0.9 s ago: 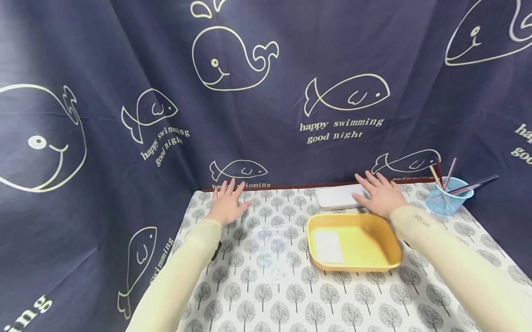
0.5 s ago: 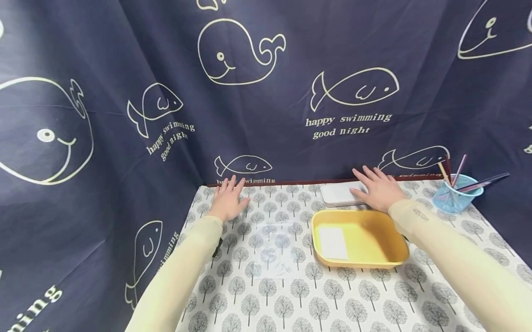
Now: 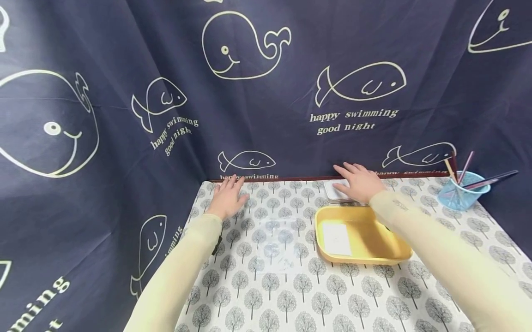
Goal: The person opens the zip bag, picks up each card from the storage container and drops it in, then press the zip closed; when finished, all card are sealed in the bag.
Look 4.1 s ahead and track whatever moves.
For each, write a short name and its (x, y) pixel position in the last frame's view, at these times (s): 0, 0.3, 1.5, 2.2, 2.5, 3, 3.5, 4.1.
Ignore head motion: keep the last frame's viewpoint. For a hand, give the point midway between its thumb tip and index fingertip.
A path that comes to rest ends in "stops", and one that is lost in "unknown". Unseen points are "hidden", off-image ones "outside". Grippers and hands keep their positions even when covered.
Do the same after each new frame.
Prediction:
clear plastic zip bag: (278, 245) (278, 245) (275, 245) (274, 247) (273, 247) (279, 246) (280, 236) (281, 223)
left hand: (250, 185) (252, 190) (269, 222) (270, 225) (270, 225) (271, 221) (272, 209) (275, 198)
right hand: (339, 176) (315, 182) (299, 220) (295, 219) (294, 219) (299, 212) (301, 210) (302, 203)

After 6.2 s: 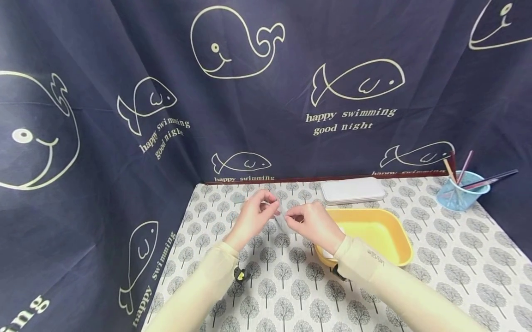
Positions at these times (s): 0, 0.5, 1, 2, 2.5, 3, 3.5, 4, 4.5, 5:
left hand: (283, 203) (284, 206) (284, 207) (287, 209) (284, 210) (283, 213) (283, 216) stops

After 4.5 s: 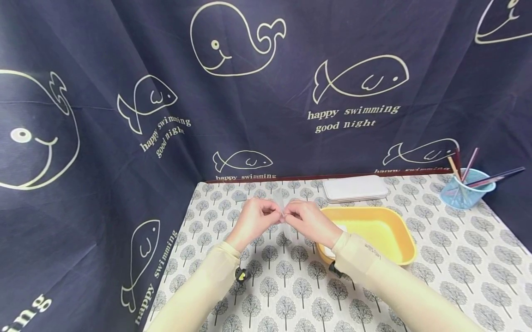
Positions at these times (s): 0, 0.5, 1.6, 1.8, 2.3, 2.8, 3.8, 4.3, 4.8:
left hand: (286, 217) (286, 217) (270, 218) (268, 218) (265, 221) (263, 220) (282, 194) stops
right hand: (289, 219) (288, 219) (303, 214) (306, 213) (310, 213) (310, 212) (305, 218) (305, 215) (305, 229)

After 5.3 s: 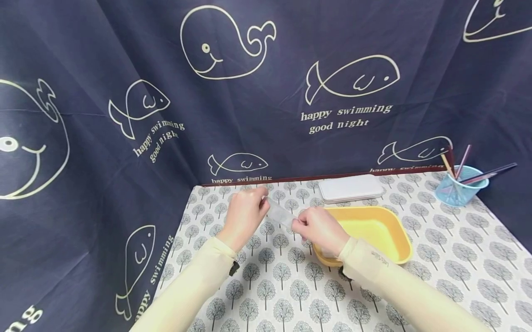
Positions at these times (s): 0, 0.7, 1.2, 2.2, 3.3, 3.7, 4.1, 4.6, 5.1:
clear plastic zip bag: (280, 216) (280, 215) (283, 215) (291, 217) (292, 213) (288, 210) (287, 210) (287, 212) (285, 214)
left hand: (271, 198) (270, 203) (274, 205) (284, 205) (280, 202) stops
right hand: (305, 230) (307, 226) (307, 229) (316, 232) (334, 220) (337, 225) (339, 237) stops

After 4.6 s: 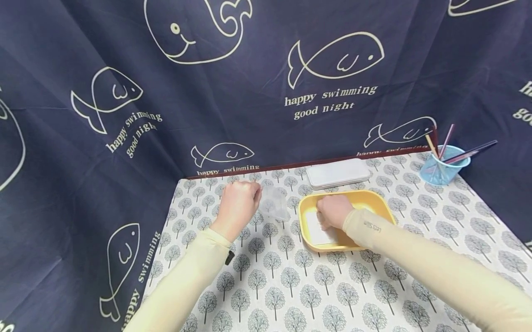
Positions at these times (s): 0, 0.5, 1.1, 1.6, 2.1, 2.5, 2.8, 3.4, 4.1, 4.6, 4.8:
small white picture card: (321, 229) (320, 229) (321, 229) (322, 229) (322, 226) (321, 223) (320, 221) (309, 186) (286, 187) (280, 200) (276, 201)
right hand: (329, 226) (329, 226) (328, 224) (333, 216) (335, 214) (335, 212) (336, 212) (331, 187) (309, 191) (298, 201) (292, 203)

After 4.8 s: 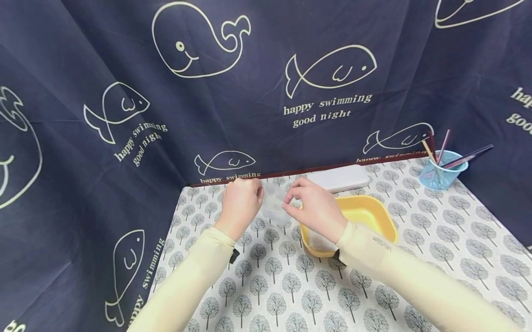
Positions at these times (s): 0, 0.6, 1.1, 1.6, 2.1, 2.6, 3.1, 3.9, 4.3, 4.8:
small white picture card: (321, 239) (321, 239) (321, 239) (321, 239) (321, 239) (321, 239) (321, 239) (319, 230) (317, 229) (315, 224)
right hand: (290, 206) (288, 213) (286, 214) (296, 200) (320, 205) (329, 214) (334, 228) (334, 227) (331, 222) (329, 213)

